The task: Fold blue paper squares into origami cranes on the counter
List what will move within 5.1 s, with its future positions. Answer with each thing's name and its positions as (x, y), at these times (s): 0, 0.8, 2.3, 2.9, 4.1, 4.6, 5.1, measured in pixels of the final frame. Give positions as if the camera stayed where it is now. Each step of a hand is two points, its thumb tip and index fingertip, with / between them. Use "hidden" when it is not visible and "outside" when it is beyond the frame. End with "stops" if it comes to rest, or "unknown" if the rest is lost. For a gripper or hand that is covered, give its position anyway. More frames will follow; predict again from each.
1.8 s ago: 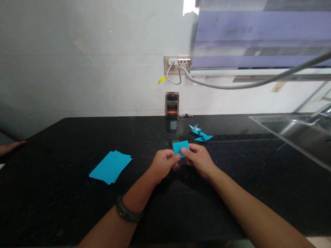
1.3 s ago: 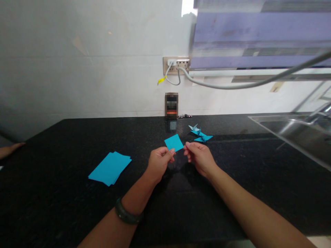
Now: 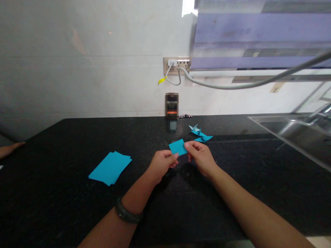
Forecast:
small folded blue paper: (178, 148) (175, 145) (183, 151) (177, 155) stops
left hand: (180, 155)/(178, 161) (177, 153)/(177, 157) (182, 156)/(180, 157) (176, 150)/(175, 150) (175, 149)/(176, 150) stops
right hand: (185, 144)/(184, 149) (182, 152)/(181, 136) (184, 148)/(181, 141) (183, 149)/(181, 147) (180, 153)/(180, 150) (181, 151)/(178, 148) (181, 157)/(173, 155)

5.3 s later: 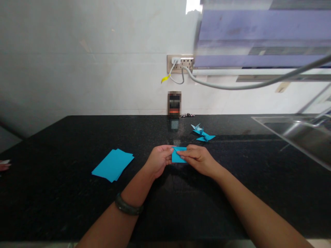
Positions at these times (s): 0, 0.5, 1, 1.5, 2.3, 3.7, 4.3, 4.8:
left hand: (176, 149)/(178, 149) (174, 147)/(178, 149) (175, 146)/(178, 152) (180, 152)/(180, 154) (180, 148)/(180, 153) (174, 141)/(177, 150) (178, 148)/(176, 151) (184, 159)/(185, 162)
right hand: (184, 157)/(175, 155) (184, 158)/(175, 157) (184, 160)/(175, 159) (183, 161)/(175, 161) (184, 160)/(178, 162) (180, 154)/(186, 158) (180, 150)/(182, 155) (184, 153)/(183, 157)

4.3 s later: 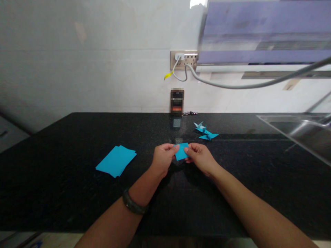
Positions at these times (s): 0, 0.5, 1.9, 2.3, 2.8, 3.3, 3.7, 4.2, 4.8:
small folded blue paper: (182, 152) (185, 158) (178, 147) (180, 148) (181, 148) stops
left hand: (180, 146)/(179, 149) (187, 156)/(187, 159) (178, 149)/(182, 149) (183, 151)/(184, 150) (180, 146)/(183, 151) (182, 146)/(185, 153) (184, 151)/(185, 154) (184, 152)/(184, 156) (183, 151)/(180, 151)
right hand: (182, 148)/(185, 153) (186, 151)/(185, 155) (186, 154)/(181, 152) (185, 149)/(185, 150) (186, 148)/(187, 151) (186, 147)/(188, 151) (187, 146)/(187, 152) (185, 146)/(187, 143) (183, 151)/(184, 155)

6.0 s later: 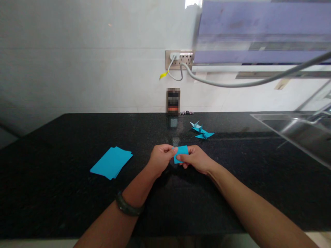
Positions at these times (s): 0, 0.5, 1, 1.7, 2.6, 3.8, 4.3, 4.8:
small folded blue paper: (181, 154) (178, 151) (178, 146) (177, 145) (178, 141) (180, 144) (179, 147) (178, 147)
left hand: (179, 149)/(178, 153) (176, 146)/(175, 150) (175, 143)/(173, 145) (172, 144)/(173, 144) (178, 146)/(177, 143) (178, 146)/(176, 145) (180, 149)/(176, 147) (169, 137)/(174, 149)
right hand: (177, 158)/(178, 161) (176, 160)/(175, 159) (181, 147)/(178, 147) (181, 152)/(175, 150) (182, 146)/(180, 147) (180, 148)/(182, 137) (178, 152)/(178, 140) (177, 151)/(179, 139)

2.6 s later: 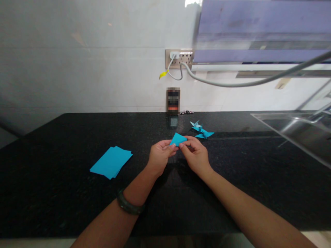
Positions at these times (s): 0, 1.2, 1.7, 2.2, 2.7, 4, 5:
small folded blue paper: (178, 140) (180, 144) (178, 146) (178, 147) (178, 145) (179, 147) (178, 153)
left hand: (178, 145)/(176, 142) (177, 146)/(176, 145) (180, 148)/(176, 146) (169, 136)/(174, 149) (179, 146)/(176, 148) (175, 142)/(176, 141) (174, 146)/(176, 146)
right hand: (181, 145)/(180, 147) (179, 147)/(182, 136) (177, 151)/(178, 139) (177, 151)/(179, 138) (177, 150)/(178, 150) (177, 150)/(180, 154) (185, 152)/(176, 150)

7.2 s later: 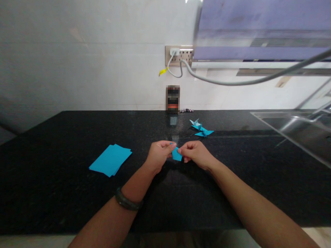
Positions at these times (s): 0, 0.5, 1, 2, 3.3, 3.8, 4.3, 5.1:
small folded blue paper: (177, 154) (178, 155) (177, 155) (179, 154) (178, 158) (176, 153) (175, 152) (183, 148)
left hand: (178, 145)/(176, 145) (180, 146)/(177, 147) (180, 147)/(177, 147) (173, 140)/(177, 146) (179, 146)/(178, 149) (175, 142)/(174, 144) (173, 141)/(173, 143) (185, 157)/(183, 159)
right hand: (176, 151)/(180, 154) (177, 152)/(182, 156) (178, 154)/(182, 156) (180, 152)/(183, 154) (176, 150)/(179, 155) (178, 153)/(173, 151) (174, 148)/(176, 155) (181, 142)/(182, 146)

